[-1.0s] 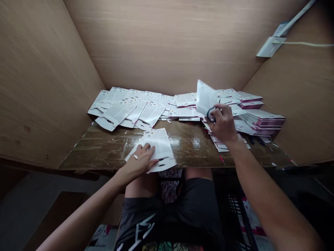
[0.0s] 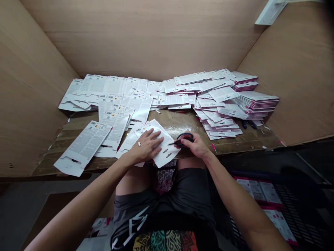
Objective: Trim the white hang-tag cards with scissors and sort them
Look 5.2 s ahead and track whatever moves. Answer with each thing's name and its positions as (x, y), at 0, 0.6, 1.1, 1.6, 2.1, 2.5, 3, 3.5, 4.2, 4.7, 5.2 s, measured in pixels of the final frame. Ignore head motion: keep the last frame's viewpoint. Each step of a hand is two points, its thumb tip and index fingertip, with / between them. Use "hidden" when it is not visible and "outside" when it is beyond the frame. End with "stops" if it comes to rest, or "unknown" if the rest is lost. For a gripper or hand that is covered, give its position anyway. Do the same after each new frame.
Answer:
black-handled scissors: (182, 139) (180, 132) (180, 146) (184, 143) (223, 91) (176, 141) (174, 141) (174, 141) (171, 133) (173, 151) (177, 149)
white hang-tag card: (160, 142) (164, 140) (160, 141) (160, 142) (197, 83) (181, 82) stops
white hang-tag card: (129, 144) (129, 144) (129, 144) (129, 144) (146, 145) (154, 142) (154, 141) (155, 141) (153, 143) (153, 142) (158, 152)
left hand: (160, 148)/(164, 140) (170, 156)/(171, 159) (165, 163)/(161, 156) (160, 165)/(171, 156) (144, 152)/(144, 143) (158, 149)/(158, 141) (158, 149)/(160, 141) (158, 149)/(160, 141) (168, 176)/(170, 176) (155, 158)/(154, 155) (159, 179)/(164, 169)
right hand: (181, 140)/(180, 140) (178, 133)/(174, 133) (174, 157)/(177, 152) (174, 147)/(180, 146) (207, 88)/(202, 93) (173, 143)/(173, 143) (171, 142)/(171, 143) (172, 142)/(172, 143) (169, 133)/(167, 133) (164, 159)/(170, 155) (168, 156)/(175, 153)

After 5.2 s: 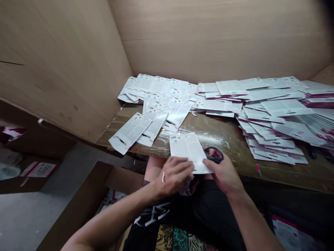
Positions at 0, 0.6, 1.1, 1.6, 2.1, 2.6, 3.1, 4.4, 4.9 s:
black-handled scissors: (213, 155) (258, 128) (215, 155) (216, 157) (219, 158) (216, 141) (218, 143) (296, 104) (214, 153)
white hang-tag card: (188, 153) (241, 86) (241, 86) (241, 86) (241, 86) (241, 86) (241, 86) hidden hidden
white hang-tag card: (130, 132) (136, 130) (192, 146) (191, 145) (192, 146) (193, 145) (193, 146) (250, 84) (246, 83)
white hang-tag card: (153, 128) (153, 128) (153, 128) (153, 128) (153, 128) (153, 128) (153, 128) (154, 126) (192, 143)
left hand: (190, 179)/(195, 171) (137, 127)/(127, 110) (187, 146)/(192, 140) (191, 149)/(192, 141) (191, 149)/(193, 141) (198, 153)/(200, 154) (203, 187)/(203, 172) (152, 131)/(143, 123) (188, 154)/(182, 144)
right hand: (202, 159)/(210, 159) (247, 122)/(252, 129) (210, 154)/(212, 155) (212, 157)/(213, 159) (214, 157)/(214, 159) (215, 142)/(212, 142) (214, 142)/(207, 142) (281, 93)/(272, 98) (210, 153)/(208, 155)

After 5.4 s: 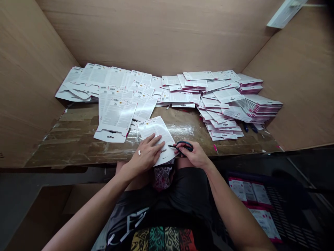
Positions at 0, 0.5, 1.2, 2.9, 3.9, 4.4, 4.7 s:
black-handled scissors: (182, 146) (178, 134) (178, 136) (232, 90) (177, 152) (174, 138) (174, 139)
white hang-tag card: (158, 140) (159, 139) (158, 140) (197, 78) stops
white hang-tag card: (116, 121) (116, 121) (116, 121) (124, 128) (155, 142) stops
left hand: (160, 151)/(165, 144) (166, 148)/(167, 148) (165, 145)/(166, 147) (126, 137)/(120, 128) (157, 155)/(157, 144) (162, 151)/(161, 153) (162, 168)/(162, 172)
right hand: (178, 147)/(177, 149) (179, 135)/(176, 136) (175, 136)/(173, 136) (219, 85)/(217, 89) (174, 153)/(172, 156) (171, 139)/(169, 139) (171, 139)/(169, 140)

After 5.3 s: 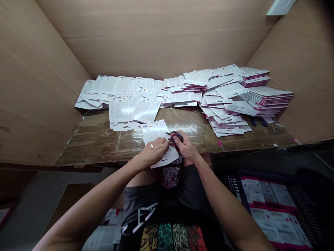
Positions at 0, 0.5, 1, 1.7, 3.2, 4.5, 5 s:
black-handled scissors: (176, 137) (179, 138) (176, 145) (225, 83) (177, 134) (176, 153) (184, 143)
white hang-tag card: (159, 142) (162, 146) (161, 140) (194, 79) stops
white hang-tag card: (147, 110) (147, 110) (147, 110) (152, 129) (158, 140) stops
left hand: (161, 149)/(165, 152) (171, 174)/(163, 160) (164, 163)/(169, 151) (152, 131)/(151, 124) (166, 156)/(167, 159) (165, 164)/(161, 157) (160, 166)/(168, 157)
right hand: (173, 137)/(171, 138) (176, 140)/(173, 140) (173, 146)/(173, 145) (216, 78)/(211, 85) (174, 133)/(173, 134) (171, 164)/(172, 158) (174, 150)/(178, 147)

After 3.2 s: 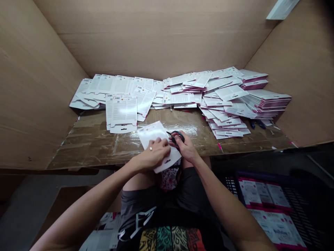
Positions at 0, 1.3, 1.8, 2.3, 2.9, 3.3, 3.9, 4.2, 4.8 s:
black-handled scissors: (177, 137) (176, 156) (184, 146) (216, 89) (181, 153) (180, 153) (177, 141) (177, 141) (178, 157)
white hang-tag card: (158, 144) (157, 146) (159, 147) (192, 76) (174, 84) (174, 84) hidden hidden hidden
white hang-tag card: (124, 114) (124, 114) (124, 114) (125, 122) (161, 144) stops
left hand: (165, 159)/(167, 162) (164, 167)/(160, 160) (160, 170)/(168, 160) (137, 133)/(137, 126) (157, 151)/(158, 141) (157, 151)/(158, 141) (165, 151)/(166, 153) (164, 150)/(165, 152) (165, 170)/(159, 163)
right hand: (175, 136)/(173, 137) (171, 167)/(172, 161) (174, 153)/(178, 150) (208, 80)/(202, 90) (177, 154)/(175, 156) (177, 153)/(175, 155) (173, 142)/(170, 141) (174, 143)/(171, 140) (170, 169)/(172, 156)

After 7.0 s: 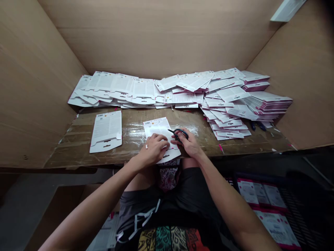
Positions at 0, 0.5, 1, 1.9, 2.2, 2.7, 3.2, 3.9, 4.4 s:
black-handled scissors: (179, 134) (179, 135) (178, 145) (228, 86) (179, 146) (181, 148) (176, 137) stops
white hang-tag card: (161, 139) (160, 144) (160, 138) (199, 78) (202, 81) stops
white hang-tag card: (106, 131) (106, 131) (106, 131) (120, 141) (155, 147) (157, 145) (157, 144) (159, 144) (161, 147)
left hand: (166, 148)/(169, 148) (172, 195)/(174, 187) (162, 157)/(160, 153) (125, 137)/(128, 134) (161, 148)/(161, 137) (160, 147)/(161, 137) (164, 147)/(164, 149) (164, 148)/(166, 150) (167, 176)/(160, 162)
right hand: (179, 134)/(177, 135) (177, 134)/(174, 135) (170, 154)/(175, 149) (214, 78)/(213, 86) (175, 146)/(174, 148) (178, 145)/(176, 147) (173, 136)/(172, 137) (173, 136)/(172, 138) (174, 140)/(171, 140)

